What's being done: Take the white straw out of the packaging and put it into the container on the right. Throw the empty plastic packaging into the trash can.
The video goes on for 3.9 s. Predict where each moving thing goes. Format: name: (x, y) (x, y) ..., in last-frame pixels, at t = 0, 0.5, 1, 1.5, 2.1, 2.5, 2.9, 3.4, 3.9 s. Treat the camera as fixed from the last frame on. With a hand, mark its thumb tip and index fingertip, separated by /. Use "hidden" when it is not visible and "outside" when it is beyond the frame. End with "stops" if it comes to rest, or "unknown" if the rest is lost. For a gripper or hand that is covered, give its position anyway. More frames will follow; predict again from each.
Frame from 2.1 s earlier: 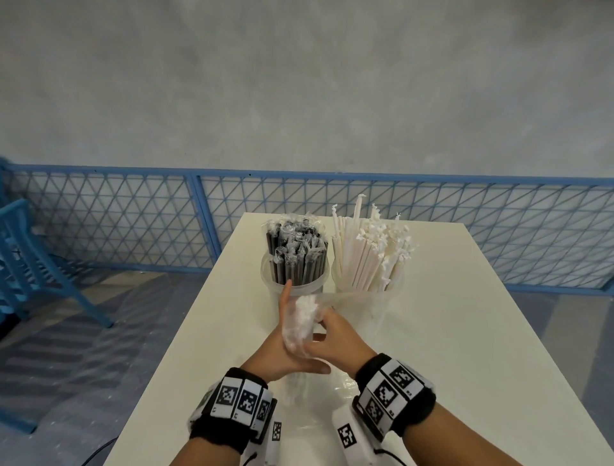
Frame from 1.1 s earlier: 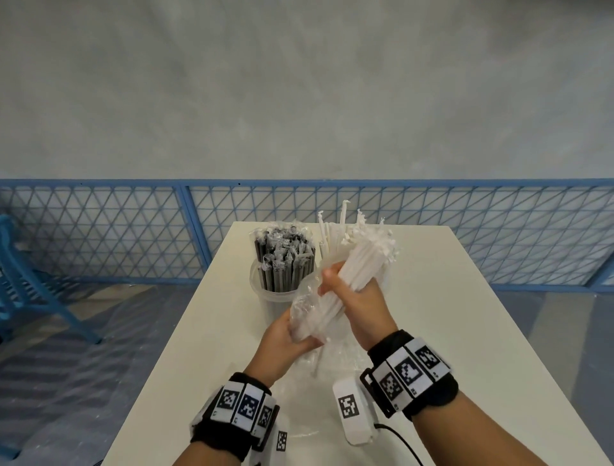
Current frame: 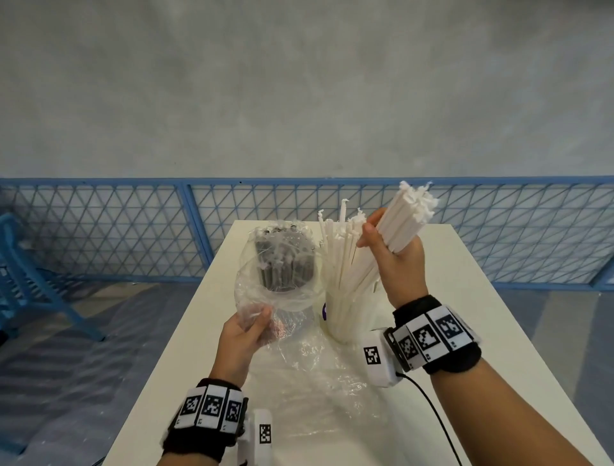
bundle of white wrapped straws: (389, 236) (379, 245) (356, 251) (355, 259) stops
clear plastic packaging bag: (296, 336) (299, 329) (293, 324) (269, 332) (297, 369) (301, 382) (299, 389) (322, 389) (322, 389)
left hand: (268, 309)/(273, 308) (276, 304)/(279, 303) (269, 306)/(272, 300) (217, 310)/(240, 308) (276, 343)/(257, 340) (236, 341)/(244, 347) (244, 354)/(249, 360) (303, 424)/(288, 367) (342, 333)/(327, 276)
right hand: (365, 226)/(365, 227) (357, 235)/(357, 243) (331, 258)/(340, 250) (348, 338)/(356, 324) (361, 352)/(349, 350) (359, 335)/(371, 307) (327, 437)/(334, 379) (331, 442)/(345, 381) (354, 344)/(365, 325)

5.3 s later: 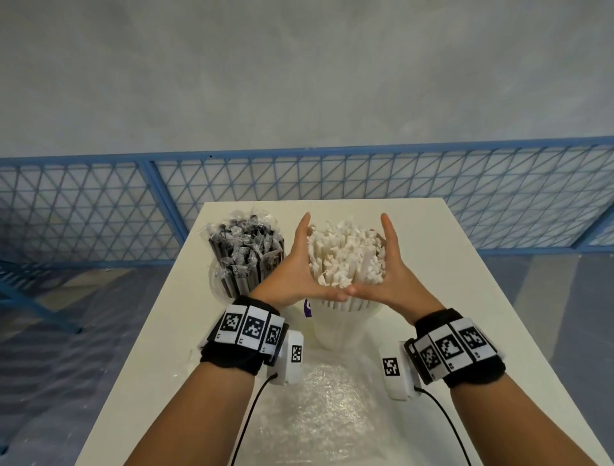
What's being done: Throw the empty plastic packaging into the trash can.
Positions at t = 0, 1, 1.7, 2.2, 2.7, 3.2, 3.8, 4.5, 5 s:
bundle of white wrapped straws: (346, 267) (335, 267) stops
clear plastic packaging bag: (317, 408) (317, 408) (317, 408) (317, 408) (292, 430) (251, 395) (207, 395) (199, 415) (113, 452)
left hand: (345, 296)/(310, 215) (340, 287)/(315, 233) (334, 284)/(317, 238) (319, 324)/(312, 297) (284, 386)/(287, 365) (245, 364)/(166, 346) (199, 412)/(182, 389) (167, 419)/(154, 399) (79, 464)/(69, 450)
right hand: (343, 293)/(380, 214) (324, 292)/(352, 226) (326, 276)/(344, 238) (351, 297)/(360, 283) (307, 392)/(308, 350) (287, 373)/(279, 371) (257, 367)/(250, 315) (242, 369)/(234, 370) (173, 391)/(167, 382)

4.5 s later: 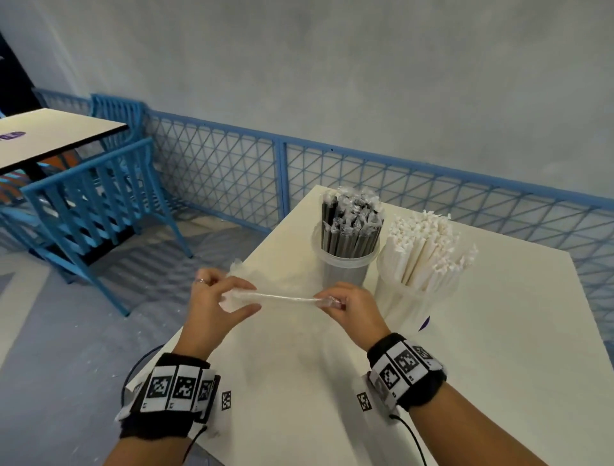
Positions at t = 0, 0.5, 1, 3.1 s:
clear plastic packaging bag: (283, 312) (225, 308) hidden hidden
left hand: (259, 309)/(260, 287) (203, 309)/(202, 298) unknown
right hand: (317, 302)/(312, 300) (269, 292)/(267, 284) unknown

